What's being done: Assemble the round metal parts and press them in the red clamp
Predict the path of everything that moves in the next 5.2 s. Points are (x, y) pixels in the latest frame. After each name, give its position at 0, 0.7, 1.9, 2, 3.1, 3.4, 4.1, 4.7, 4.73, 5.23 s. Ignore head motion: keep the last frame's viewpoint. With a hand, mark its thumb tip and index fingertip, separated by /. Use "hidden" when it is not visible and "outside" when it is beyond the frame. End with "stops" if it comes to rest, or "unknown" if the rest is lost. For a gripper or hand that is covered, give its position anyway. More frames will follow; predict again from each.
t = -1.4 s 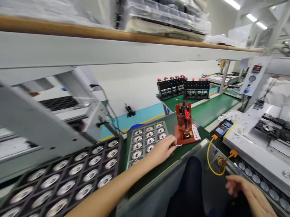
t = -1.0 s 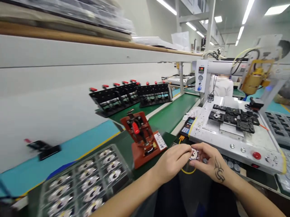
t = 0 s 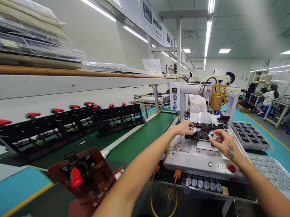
round metal watch case: (213, 136) (192, 134) (191, 126) stops
round metal watch case: (193, 130) (167, 144) (184, 194) (185, 194) (178, 202) (176, 203) (174, 208) (175, 208) (174, 208) (166, 204)
small silver disc: hidden hidden hidden hidden (197, 204) (195, 209) (181, 214) (180, 213) (179, 213) (172, 204)
left hand: (193, 133)/(194, 129) (171, 148)/(172, 137) (185, 205)/(187, 195) (186, 206)/(187, 195) (180, 204)/(184, 197) (176, 207)/(183, 197) (177, 213)/(184, 198) outside/(183, 197) (179, 216)/(181, 195) (171, 209)/(171, 209)
right hand: (209, 139)/(212, 135) (191, 134)/(192, 134) (191, 190)/(188, 187) (191, 191)/(188, 190) (197, 197)/(200, 206) (195, 200)/(200, 213) (184, 206)/(187, 216) (183, 213)/(181, 208) (183, 212)/(180, 209) (173, 207)/(174, 203)

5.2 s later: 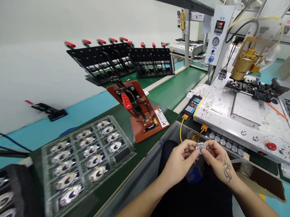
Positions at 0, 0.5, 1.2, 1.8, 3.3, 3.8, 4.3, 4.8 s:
round metal watch case: (200, 147) (190, 138) (168, 123) (156, 122) hidden (149, 128) stops
round metal watch case: (98, 174) (98, 174) (98, 174) (98, 174) (98, 174) (98, 174) (89, 176) (200, 141)
small silver disc: (200, 147) (189, 138) (167, 123) (156, 122) hidden hidden hidden hidden
left hand: (201, 150)/(199, 149) (156, 126)/(159, 129) (70, 45)/(77, 50) (147, 131)/(146, 128) unknown
right hand: (202, 149)/(201, 147) (191, 144)/(185, 133) (167, 128)/(165, 121) (156, 125)/(154, 121) unknown

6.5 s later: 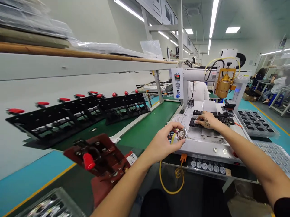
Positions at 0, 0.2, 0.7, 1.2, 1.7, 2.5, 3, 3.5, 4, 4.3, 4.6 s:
round metal watch case: (182, 134) (187, 147) (219, 174) (217, 178) (215, 178) (203, 170) (192, 178) (190, 184) (191, 184) (188, 184) (184, 180)
round metal watch case: (197, 122) (198, 111) stops
small silver disc: hidden hidden hidden hidden (223, 176) (217, 176) (206, 184) (197, 189) (197, 188) (193, 186) (189, 181)
left hand: (181, 140)/(181, 130) (186, 153)/(185, 143) (217, 184)/(219, 174) (214, 189)/(218, 180) (214, 190)/(218, 181) (207, 182)/(202, 171) (194, 182)/(197, 173) (195, 187)/(198, 176) (198, 191)/(199, 179) (193, 190)/(192, 169) (189, 185)/(187, 182)
right hand: (197, 121)/(198, 120) (227, 126)/(226, 125) (256, 154)/(260, 157) (236, 168)/(233, 169) (228, 183)/(222, 182) (218, 172)/(220, 177) (206, 178)/(212, 188) (199, 184)/(203, 191) (199, 185)/(204, 191) (196, 188)/(192, 187) (190, 179)/(193, 182)

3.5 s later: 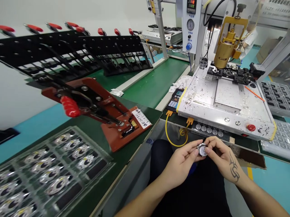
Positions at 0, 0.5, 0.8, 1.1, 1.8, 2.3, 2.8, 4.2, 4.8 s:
round metal watch case: (202, 150) (201, 149) (199, 148) (196, 145) (177, 153) (139, 139) (123, 129) (59, 162) hidden
small silver disc: (203, 151) (202, 150) (199, 147) (195, 143) (183, 143) (160, 125) (141, 122) hidden hidden
red toggle clamp press: (100, 113) (100, 113) (100, 113) (100, 113) (100, 113) (100, 113) (94, 119) (106, 142) (106, 142)
left hand: (203, 150)/(205, 140) (204, 152)/(205, 142) (199, 151)/(199, 133) (196, 147)/(193, 143) (163, 140)/(163, 140) (53, 66)/(51, 100) unknown
right hand: (206, 147)/(208, 153) (205, 148)/(209, 153) (201, 149)/(197, 147) (198, 142)/(198, 144) (185, 150)/(179, 138) (161, 133)/(158, 122) (142, 128)/(140, 120) unknown

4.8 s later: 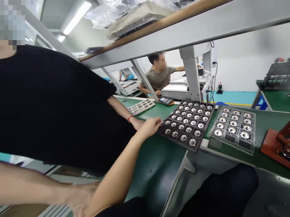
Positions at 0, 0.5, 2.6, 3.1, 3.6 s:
round metal watch case: (162, 124) (158, 134) (158, 134) (158, 134) hidden
left hand: (162, 122)/(163, 123) (156, 141)/(155, 136) outside outside unknown

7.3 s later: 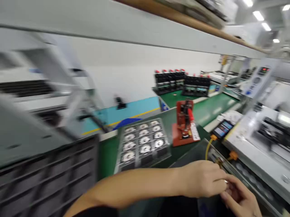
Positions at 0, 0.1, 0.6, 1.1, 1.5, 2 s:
round metal watch case: hidden (270, 132) (270, 132) (269, 127) (274, 123) (265, 137)
round metal watch case: (226, 182) (235, 189) outside outside (271, 130) (270, 131)
left hand: (226, 189)/(217, 188) (237, 191)/(224, 194) (289, 145)/outside (271, 134)/(271, 129) (276, 126)/(276, 120) (263, 144)/(266, 133)
right hand: (224, 196)/(222, 180) (229, 197)/(226, 182) outside outside (268, 132)/(271, 130) (273, 129)/(273, 129)

